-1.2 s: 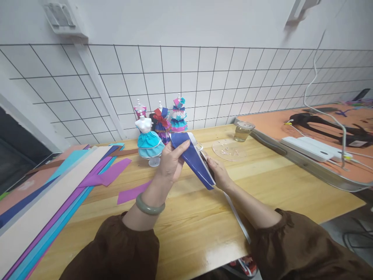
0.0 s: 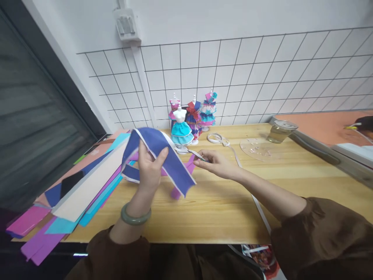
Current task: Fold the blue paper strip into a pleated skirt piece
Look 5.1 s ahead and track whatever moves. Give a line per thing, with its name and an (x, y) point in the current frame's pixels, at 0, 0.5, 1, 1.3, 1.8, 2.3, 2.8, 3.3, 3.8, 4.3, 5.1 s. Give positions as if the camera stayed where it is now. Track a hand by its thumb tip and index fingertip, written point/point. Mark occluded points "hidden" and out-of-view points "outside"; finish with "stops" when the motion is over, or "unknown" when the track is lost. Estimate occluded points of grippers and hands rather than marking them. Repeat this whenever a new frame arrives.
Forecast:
blue paper strip with white edges: (159, 145) (168, 156) (169, 157) (168, 158) (169, 159) (167, 158) (183, 161) (189, 169) (192, 186) (181, 174) (187, 170)
small black thread snips: (198, 156) (201, 168) (201, 168) (206, 170) (204, 168) (219, 166) (208, 160) (208, 166) (206, 179) (204, 169) (205, 165)
left hand: (171, 151)/(154, 135) (184, 158)/(184, 160) (182, 158)/(181, 157) (180, 159)/(180, 157) (181, 160)/(180, 158) (178, 159)/(178, 157) (195, 168)/(196, 166) (184, 157)/(188, 164) (162, 154)/(170, 154) (174, 158)/(178, 159) (188, 165)/(192, 165)
right hand: (196, 164)/(196, 165) (204, 174)/(209, 179) (206, 172)/(212, 182) (205, 176)/(202, 175) (206, 175)/(198, 173) (219, 174)/(212, 178) (202, 168)/(201, 168) (202, 179)/(201, 175) (207, 196)/(208, 190) (199, 181)/(198, 180) (199, 174)/(198, 173)

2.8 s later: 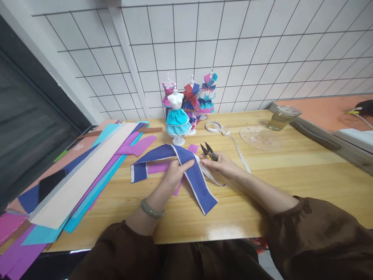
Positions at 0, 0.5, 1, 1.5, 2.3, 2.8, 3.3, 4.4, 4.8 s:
blue paper strip with white edges: (181, 155) (188, 163) (192, 182) (179, 169) (185, 164) (182, 159) (177, 156) stops
small black thread snips: (210, 152) (209, 158) (207, 173) (205, 163) (206, 158) (207, 157) (201, 158) (197, 161) (196, 161)
left hand: (195, 162)/(196, 159) (183, 150)/(188, 158) (157, 147)/(166, 146) (171, 151)/(175, 151) (187, 158)/(191, 158) (190, 161)/(189, 158) (185, 157)/(183, 154) (190, 160)/(185, 153) (193, 161)/(189, 156)
right hand: (203, 161)/(202, 161) (204, 174)/(201, 169) (209, 193)/(211, 186) (200, 176)/(198, 174) (200, 168)/(198, 166) (200, 165)/(198, 162) (206, 156)/(201, 168) (201, 160)/(203, 175) (200, 161)/(203, 173)

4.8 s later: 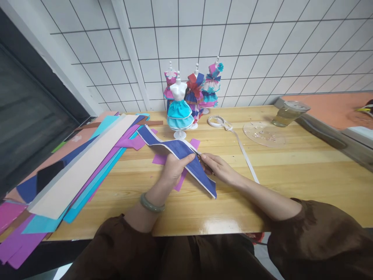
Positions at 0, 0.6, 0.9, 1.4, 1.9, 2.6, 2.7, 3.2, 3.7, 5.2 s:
left hand: (194, 155)/(191, 150) (194, 156)/(191, 151) (195, 156)/(191, 151) (195, 156)/(191, 151) (195, 157)/(191, 151) (195, 156)/(191, 151) (195, 156)/(191, 150) (196, 157)/(191, 151) (187, 151)/(182, 145) (194, 156)/(190, 149)

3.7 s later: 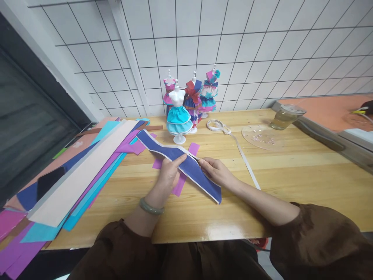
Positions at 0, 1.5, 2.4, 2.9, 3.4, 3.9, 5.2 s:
blue paper strip with white edges: (179, 156) (183, 157) (183, 157) (184, 157) (188, 165) (190, 167) (194, 168)
left hand: (187, 156)/(181, 150) (194, 161)/(189, 154) (194, 160)/(189, 154) (194, 160)/(189, 153) (186, 154)/(184, 151) (191, 158)/(184, 151) (195, 160)/(190, 153)
right hand: (200, 160)/(205, 171) (200, 159)/(206, 170) (201, 159)/(204, 170) (201, 159)/(201, 170) (199, 160)/(200, 171) (199, 161)/(194, 169) (200, 160)/(193, 167)

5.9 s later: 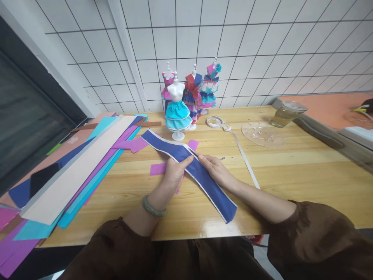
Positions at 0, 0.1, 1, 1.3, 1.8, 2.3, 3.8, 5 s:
blue paper strip with white edges: (193, 166) (193, 166) (193, 170) (194, 170) (198, 175) (201, 178) (200, 178) (203, 183)
left hand: (194, 157)/(189, 150) (194, 157)/(189, 150) (180, 146)/(183, 148) (185, 153)/(180, 147) (189, 155)/(184, 149) (192, 157)/(187, 149) (192, 157)/(187, 150) (186, 153)/(180, 147)
right hand: (199, 156)/(191, 163) (199, 156)/(191, 163) (198, 157)/(201, 169) (198, 158)/(198, 170) (198, 157)/(191, 166) (199, 157)/(196, 168) (199, 157)/(195, 167) (198, 158)/(192, 167)

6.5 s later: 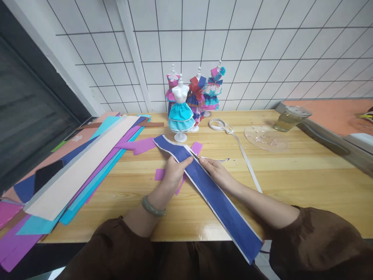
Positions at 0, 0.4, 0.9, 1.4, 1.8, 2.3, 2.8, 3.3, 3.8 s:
blue paper strip with white edges: (209, 188) (209, 188) (209, 189) (209, 189) (209, 189) (210, 191) (213, 195) (214, 198) (215, 198)
left hand: (193, 158)/(189, 152) (193, 158)/(189, 152) (194, 158)/(188, 152) (194, 158)/(189, 152) (194, 158)/(189, 151) (186, 152)/(183, 150) (191, 155)/(184, 149) (194, 158)/(188, 153) (194, 158)/(188, 151)
right hand: (200, 159)/(192, 166) (200, 159)/(192, 167) (201, 159)/(193, 168) (200, 159)/(195, 169) (201, 158)/(197, 169) (199, 161)/(200, 173) (200, 160)/(194, 170) (200, 159)/(192, 167) (200, 159)/(193, 168)

